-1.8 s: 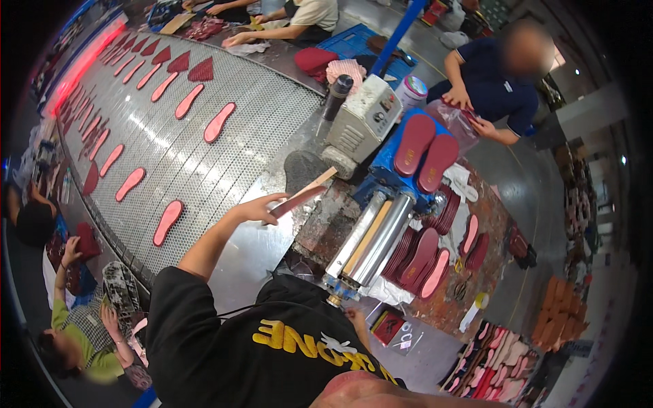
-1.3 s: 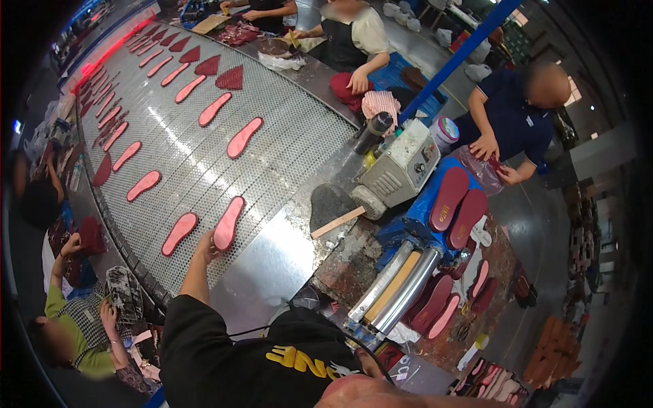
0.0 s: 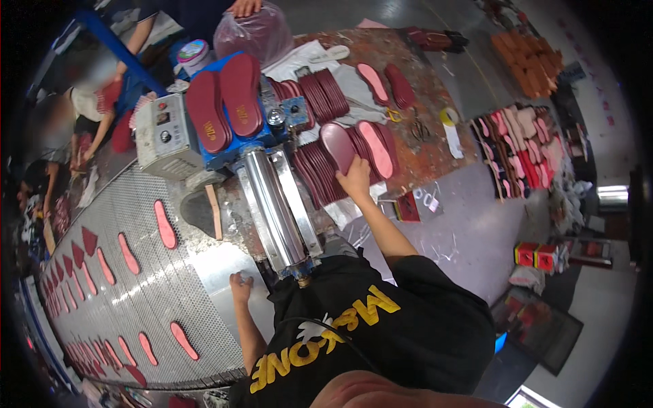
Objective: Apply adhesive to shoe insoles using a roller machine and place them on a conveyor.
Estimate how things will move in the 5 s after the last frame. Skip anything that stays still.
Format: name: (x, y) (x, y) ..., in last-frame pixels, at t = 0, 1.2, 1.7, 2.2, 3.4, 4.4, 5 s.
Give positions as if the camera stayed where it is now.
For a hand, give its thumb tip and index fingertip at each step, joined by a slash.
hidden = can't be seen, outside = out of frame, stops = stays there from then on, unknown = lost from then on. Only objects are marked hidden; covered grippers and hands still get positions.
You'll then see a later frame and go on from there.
maroon insole with pink underside: (339, 148) (309, 202) (238, 232) (220, 305) (192, 344) stops
maroon insole with pink underside: hidden (340, 151) (341, 154) (347, 149) (343, 165) (228, 246) (245, 269)
left hand: (249, 279)/(238, 272) (256, 236)/(241, 207) (238, 241)/(225, 212) (231, 291)/(230, 286) (237, 257)/(235, 249) (242, 266)/(227, 244) (254, 273)/(247, 263)
right hand: (341, 173)/(358, 155) (336, 198)/(325, 174) (341, 190)/(360, 166) (342, 179)/(358, 160) (366, 184)/(370, 161) (350, 237)/(353, 239) (340, 233)/(343, 228)

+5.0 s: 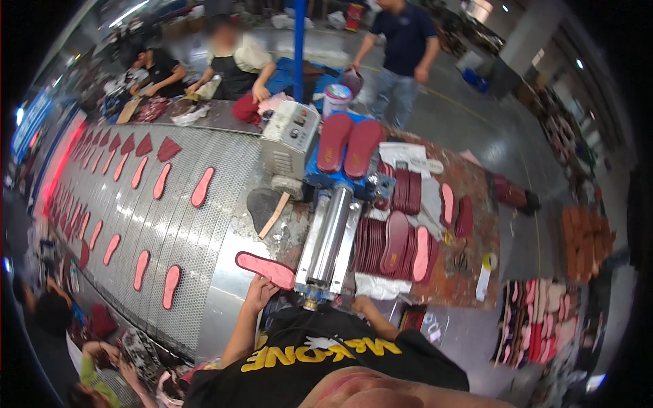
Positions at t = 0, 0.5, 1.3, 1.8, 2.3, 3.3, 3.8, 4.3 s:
maroon insole with pink underside: (266, 269) (269, 269) (265, 264) (261, 265) (262, 264) (314, 268) (242, 277) (210, 301)
left hand: (270, 278)/(269, 268) (273, 276)/(274, 268) (266, 269)/(268, 265) (260, 267)/(264, 264) (260, 268)/(264, 266) (272, 338)/(279, 339) (211, 267)/(214, 270) (204, 304)/(208, 299)
right hand: (350, 305)/(354, 303) (377, 292)/(371, 281) (438, 278)/(436, 277) (419, 244)/(421, 243) (398, 252)/(401, 241) (249, 339)/(233, 315) (212, 339)/(213, 330) (296, 294)/(306, 301)

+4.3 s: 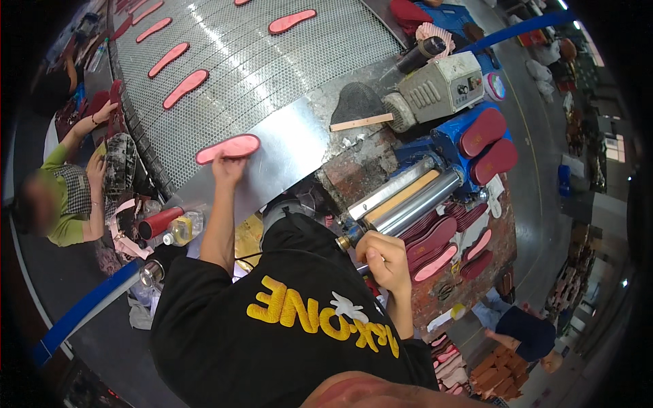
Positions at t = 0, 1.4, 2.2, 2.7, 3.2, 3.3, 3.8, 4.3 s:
maroon insole with pink underside: (228, 149) (203, 118) stops
maroon insole with pink underside: (494, 161) (493, 137) (424, 235) (388, 167) (282, 146) (272, 142) (296, 40) (296, 40)
left hand: (221, 150)/(228, 147) (313, 156)/(315, 157) (355, 173)/(373, 157) (364, 163)/(398, 148) (269, 147)/(279, 150) (254, 139)/(267, 144) (249, 56)/(263, 64) (280, 133)/(279, 139)
right hand: (368, 248)/(365, 257) (484, 150)/(496, 158) (435, 264)/(448, 252) (384, 251)/(400, 240) (353, 269)/(356, 264) (352, 271)/(354, 267) (335, 278)/(337, 273) (415, 267)/(420, 269)

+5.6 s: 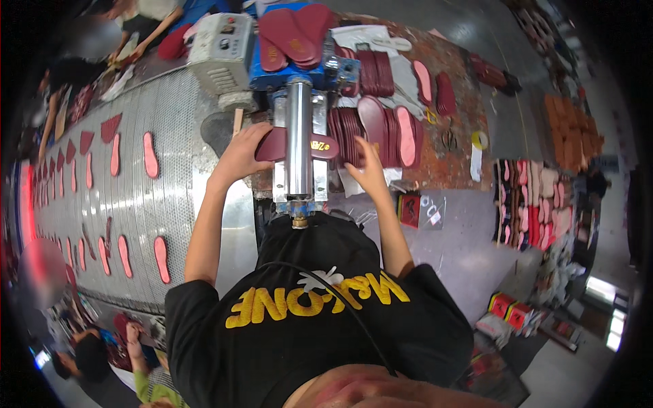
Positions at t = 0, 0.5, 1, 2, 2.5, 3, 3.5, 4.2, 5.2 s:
maroon insole with pink underside: (281, 145) (226, 190) (189, 258) (192, 253) (185, 261) stops
maroon insole with pink underside: (287, 36) (287, 36) (287, 36) (296, 27) (368, 153) (363, 155) (282, 145) (218, 214) (158, 153)
left hand: (271, 165)/(273, 127) (238, 201)/(233, 178) (195, 258)/(196, 252) (189, 255)/(187, 256) (207, 213)/(199, 205) (259, 169)/(260, 144) (258, 164)/(267, 128) (199, 231)/(211, 223) (224, 216)/(227, 218)
right hand: (352, 167)/(358, 141) (358, 219)/(356, 219) (350, 205)/(351, 204) (296, 50)/(319, 30) (400, 143)/(401, 134) (395, 167)/(399, 161) (364, 161)/(367, 147) (359, 221)/(358, 220) (376, 154)/(388, 149)

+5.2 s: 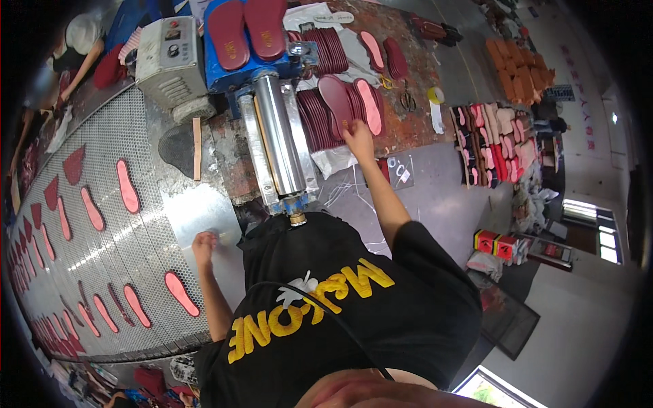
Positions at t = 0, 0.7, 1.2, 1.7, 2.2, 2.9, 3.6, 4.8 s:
maroon insole with pink underside: (336, 103) (334, 105) (354, 119) (267, 147) (216, 203) (190, 287) (189, 274) hidden
maroon insole with pink underside: (266, 26) (266, 26) (266, 26) (266, 26) (266, 26) (266, 26) (266, 26) (317, 48)
left hand: (207, 232)/(211, 233) (235, 193)/(236, 188) (232, 185)/(233, 171) (254, 173)/(249, 138) (223, 212)/(214, 191) (196, 286)/(197, 281) (182, 277)/(182, 278) (190, 265)/(188, 267)
right hand: (345, 130)/(355, 123) (330, 136)/(351, 120) (372, 140)/(381, 121) (333, 154)/(333, 130) (338, 196)/(335, 195) (327, 188)/(323, 188) (356, 55)/(357, 52) (349, 74)/(350, 51)

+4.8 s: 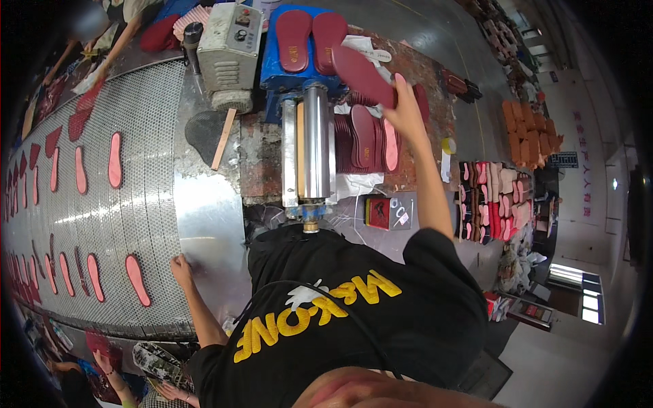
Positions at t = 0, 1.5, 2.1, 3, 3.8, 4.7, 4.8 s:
maroon insole with pink underside: hidden (185, 268) (182, 270) (177, 274) (159, 274) stops
maroon insole with pink underside: (364, 76) (157, 218) (151, 142) (143, 142) stops
left hand: (181, 253)/(178, 254) (149, 238)/(157, 235) (147, 163)/(149, 165) (195, 249)/(188, 249) (170, 264)/(162, 272) (218, 203)/(219, 211) (231, 194)/(232, 197)
right hand: (386, 106)/(392, 86) (350, 230)/(345, 230) (342, 239)/(342, 238) (340, 213)/(340, 214) (343, 217)/(343, 219) (356, 149)/(373, 150) (363, 148)/(379, 146)

